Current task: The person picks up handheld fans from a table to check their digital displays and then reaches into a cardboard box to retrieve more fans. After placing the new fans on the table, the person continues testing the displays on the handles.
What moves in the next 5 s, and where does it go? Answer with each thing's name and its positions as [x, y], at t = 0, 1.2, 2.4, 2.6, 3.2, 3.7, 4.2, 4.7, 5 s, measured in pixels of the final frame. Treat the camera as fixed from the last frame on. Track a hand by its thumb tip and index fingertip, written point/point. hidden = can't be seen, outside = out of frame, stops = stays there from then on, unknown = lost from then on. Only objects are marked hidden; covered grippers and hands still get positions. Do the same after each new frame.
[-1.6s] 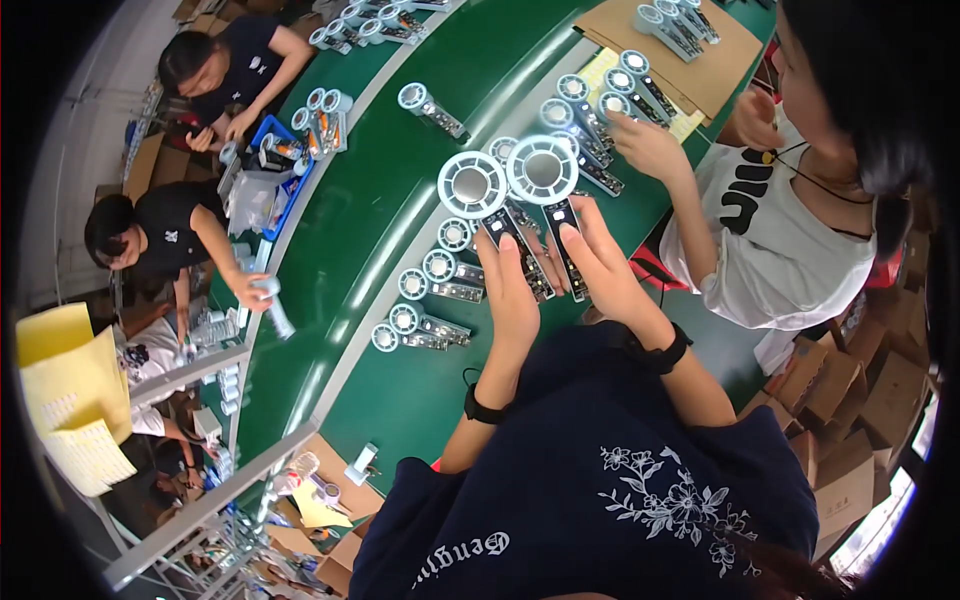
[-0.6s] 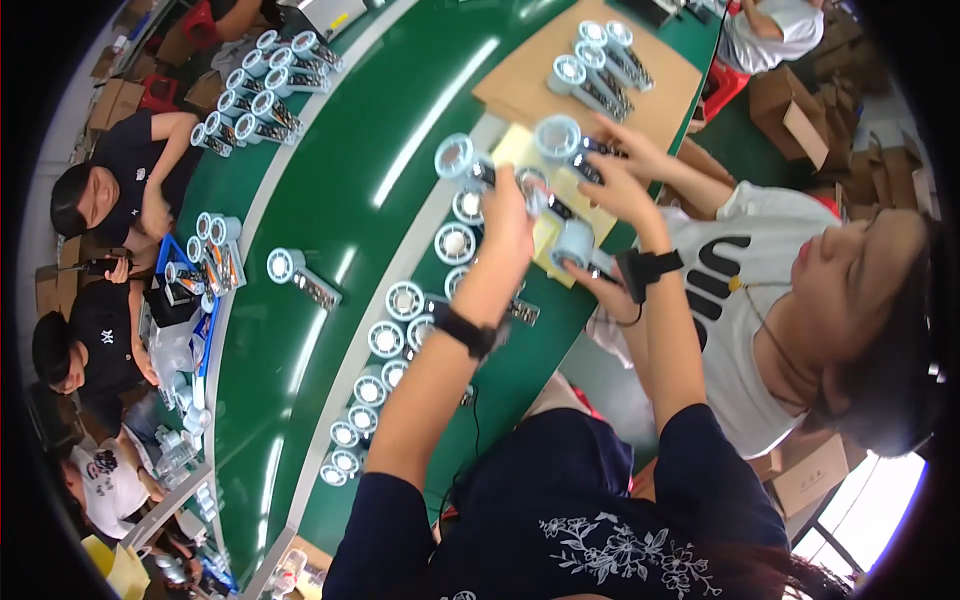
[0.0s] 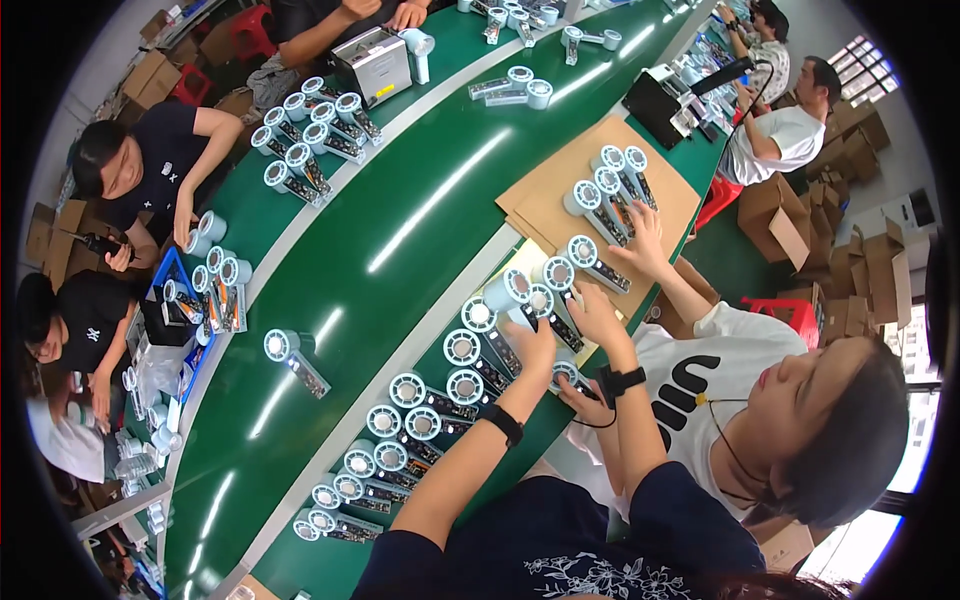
bunch of light blue fans: hidden outside outside outside [397, 599] [401, 586] [410, 580] [403, 584] outside
left hand: [543, 312]/[519, 318] outside [417, 575]/[414, 584] [409, 568]/[401, 583] [411, 568]/[403, 577] [414, 567]/[407, 572] [416, 575]/[414, 573] [421, 574]/[411, 578] [422, 596]/[419, 597]
right hand: [567, 302]/[576, 286] [310, 585]/[313, 582] outside outside outside outside outside/[432, 598] stops

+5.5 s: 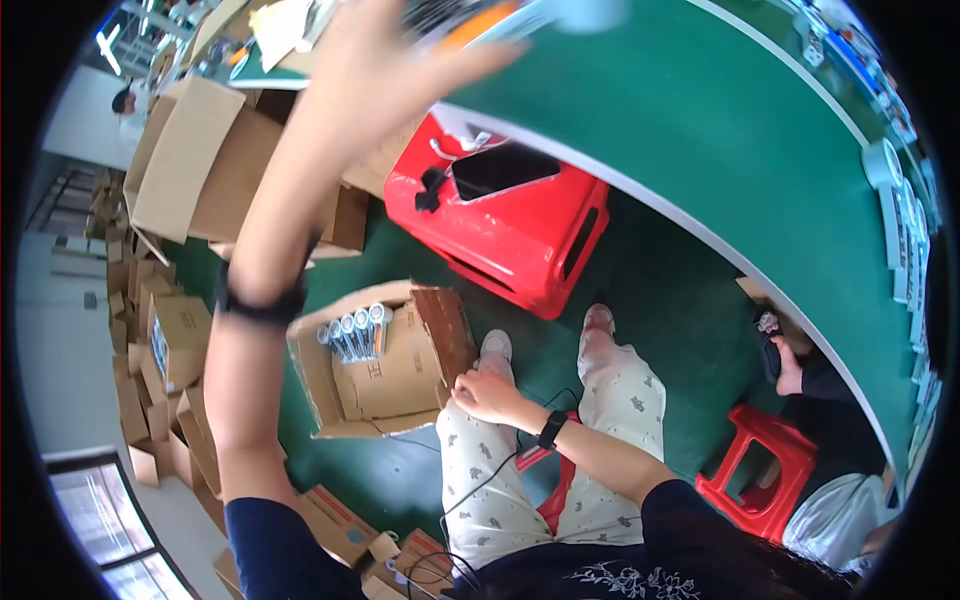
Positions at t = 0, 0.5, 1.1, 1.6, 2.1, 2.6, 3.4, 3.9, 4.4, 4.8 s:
bunch of light blue fans: [502, 18] hidden hidden hidden outside stops
bunch of light blue fans: [362, 331] [362, 331] [365, 327] [362, 345] [736, 69] hidden hidden [618, 44] stops
pair of light blue fans: [334, 340] [334, 340] [334, 340] [334, 340] [334, 340] [334, 340] [367, 312] [806, 200] hidden hidden
cardboard divider sheet: [382, 372] [382, 372] [382, 372] [382, 372] [382, 372] [382, 372] [382, 372] [382, 372] [382, 372] [399, 359]
left hand: [492, 53]/outside [297, 210]/[272, 193] [390, 339]/[359, 335] [392, 368]/[372, 353] [678, 153]/[652, 45] [340, 306]/[326, 311] [383, 346]/[361, 333] [756, 232]/[768, 183] [392, 361]/[390, 371] [417, 385]/[422, 395]
right hand: [455, 394]/[462, 390] [480, 395]/[477, 384] [466, 405]/[455, 388] [454, 404]/[457, 392] [471, 388]/[474, 380] [499, 400]/[496, 385] [502, 379]/[510, 373] [466, 376]/[467, 360] [498, 387]/[495, 376] [501, 390]/[498, 382]

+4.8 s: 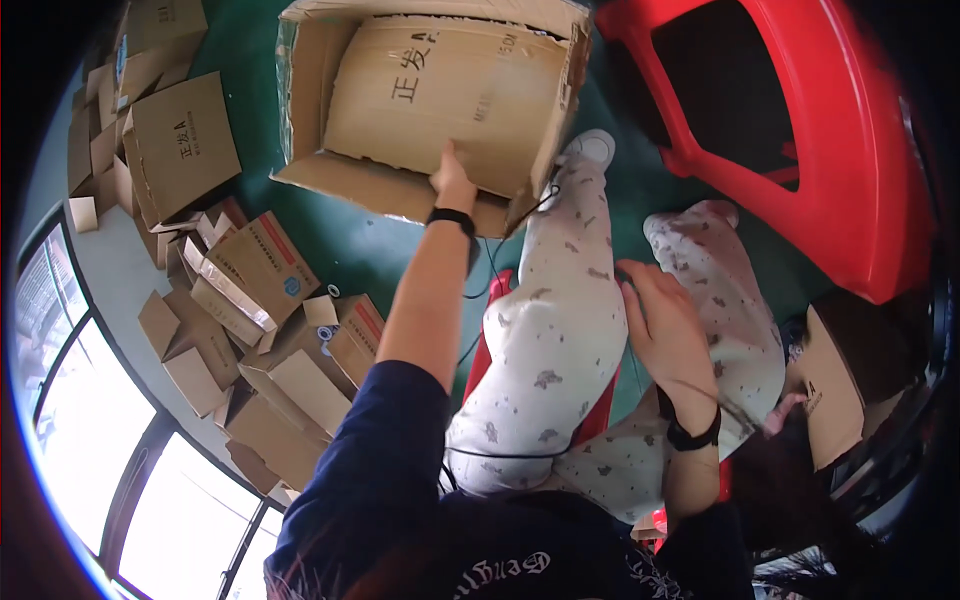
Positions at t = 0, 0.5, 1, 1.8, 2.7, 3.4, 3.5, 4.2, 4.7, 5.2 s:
cardboard divider sheet: [442, 97] [149, 260] [268, 468] hidden hidden hidden hidden hidden hidden hidden
light blue handheld fan: hidden hidden hidden [858, 545] [858, 545] [866, 518] [865, 533] hidden hidden hidden
left hand: [451, 143]/[448, 155] [153, 326]/[160, 303] [232, 430]/[238, 410] outside unknown
right hand: [629, 294]/[627, 270] [661, 270]/[660, 253] [785, 335]/[764, 292] [702, 599]/[703, 585] [871, 509]/[874, 498] [871, 502]/[874, 489] [872, 512]/[874, 505] unknown

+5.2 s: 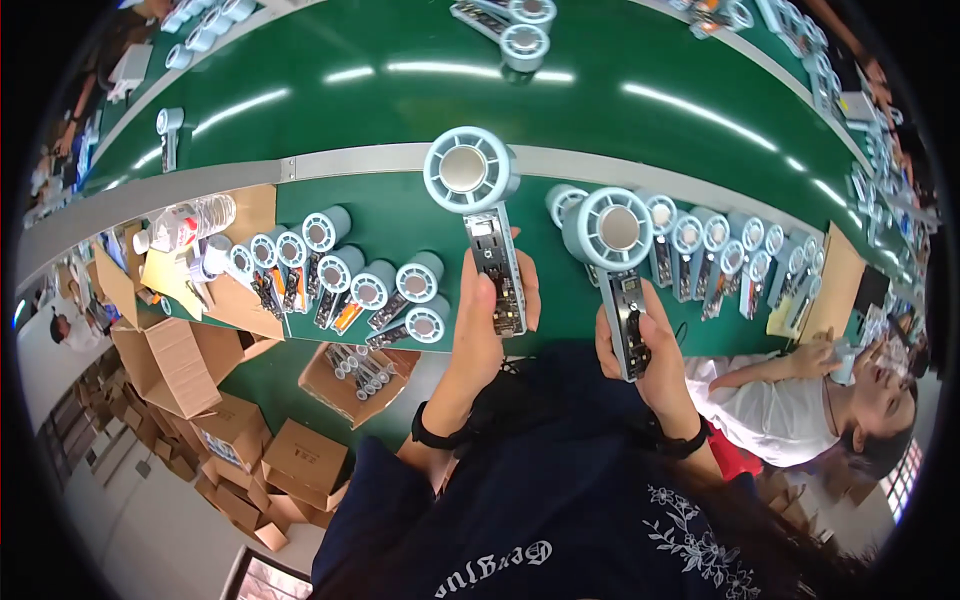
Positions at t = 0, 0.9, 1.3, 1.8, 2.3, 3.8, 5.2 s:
light blue handheld fan: [482, 207] [789, 434] [799, 427] [784, 424] [782, 425] [755, 433] [761, 403]
light blue handheld fan: [618, 262] [833, 499] [838, 504] [833, 493] [835, 483] [819, 481] [825, 465]
left hand: [489, 270]/[510, 226] [745, 456]/[751, 382] [755, 456]/[763, 376] [749, 453]/[757, 379] [745, 447]/[749, 385] [721, 442]/[732, 383] [735, 406]/[744, 355]
right hand: [643, 310]/[608, 288] [771, 455]/[779, 402] [778, 452]/[786, 394] [776, 445]/[780, 384] [774, 435]/[778, 379] [760, 434]/[762, 380] [768, 416]/[780, 384]

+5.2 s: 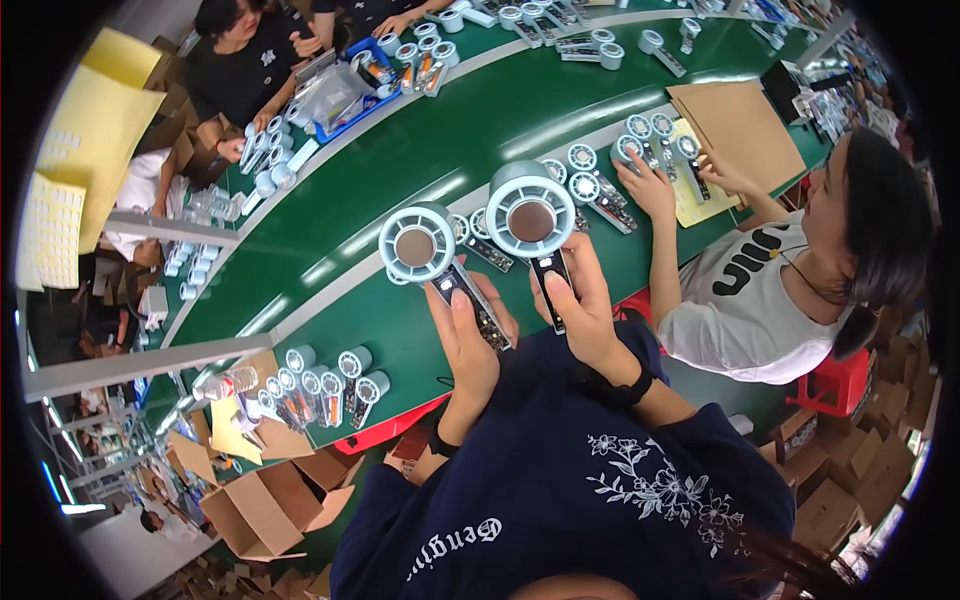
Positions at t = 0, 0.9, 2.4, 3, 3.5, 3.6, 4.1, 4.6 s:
light blue handheld fan: [437, 270] [599, 180] [561, 83] [517, 177] [494, 213] [468, 239] [391, 282] [394, 308]
light blue handheld fan: [540, 240] [630, 193] hidden hidden hidden hidden hidden hidden
light blue handheld fan: [658, 51] [658, 51] [658, 51] [647, 46] [560, 108] [520, 142] [506, 231] [489, 257]
left hand: [454, 291]/[453, 256] [606, 188]/[610, 201] [581, 84]/[570, 93] [528, 178]/[532, 184] [505, 227]/[518, 216] [477, 258]/[494, 242] [402, 313]/[421, 274] [409, 348]/[425, 293]
right hand: [548, 276]/[542, 244] [627, 214]/[626, 214] [588, 94]/[592, 99] [638, 49]/[636, 56] [598, 110]/[576, 142] [561, 148]/[534, 155] [519, 275]/[503, 243] [508, 315]/[489, 277]

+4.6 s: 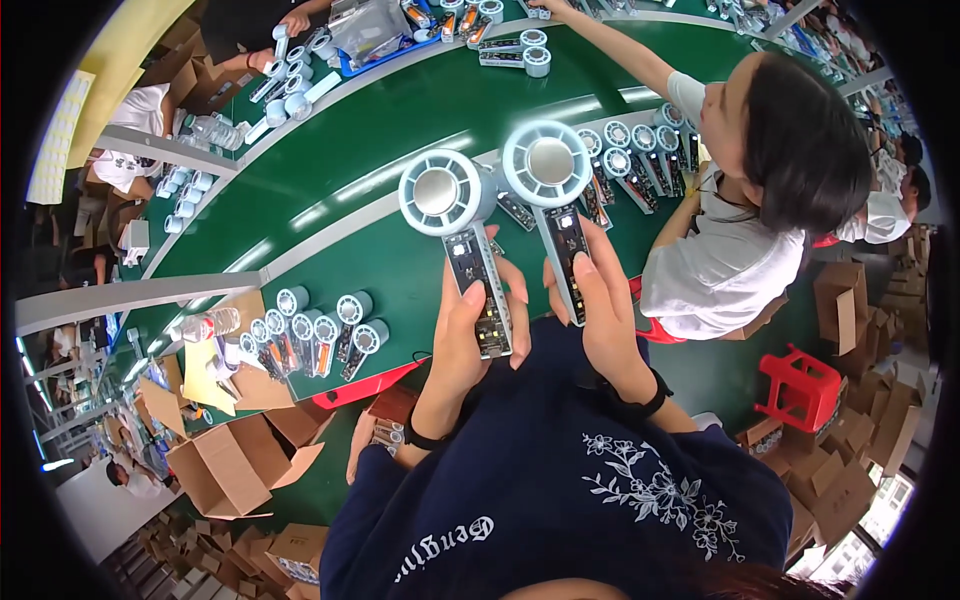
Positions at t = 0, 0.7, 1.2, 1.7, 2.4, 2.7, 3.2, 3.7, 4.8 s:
light blue handheld fan: [458, 232] [538, 199] [540, 186] [539, 196] [551, 202] [545, 214] [521, 197] [579, 175] [682, 153]
light blue handheld fan: [557, 199] [628, 185] [621, 168] [618, 176] [628, 189] [630, 199] [628, 203] [680, 198] [703, 166]
left hand: [475, 276]/[488, 224] [567, 250]/[552, 198] [575, 232]/[553, 182] [577, 241]/[554, 202] [581, 248]/[565, 212] [570, 245]/[560, 208] [541, 225]/[534, 189] [585, 198]/[591, 175] [696, 169]/[682, 170]
right hand: [582, 256]/[559, 218] [645, 239]/[617, 197] [632, 224]/[613, 180] [631, 228]/[611, 184] [641, 239]/[617, 194] [644, 248]/[627, 199] [628, 238]/[633, 198] [672, 229]/[673, 198] [699, 180]/[693, 184]

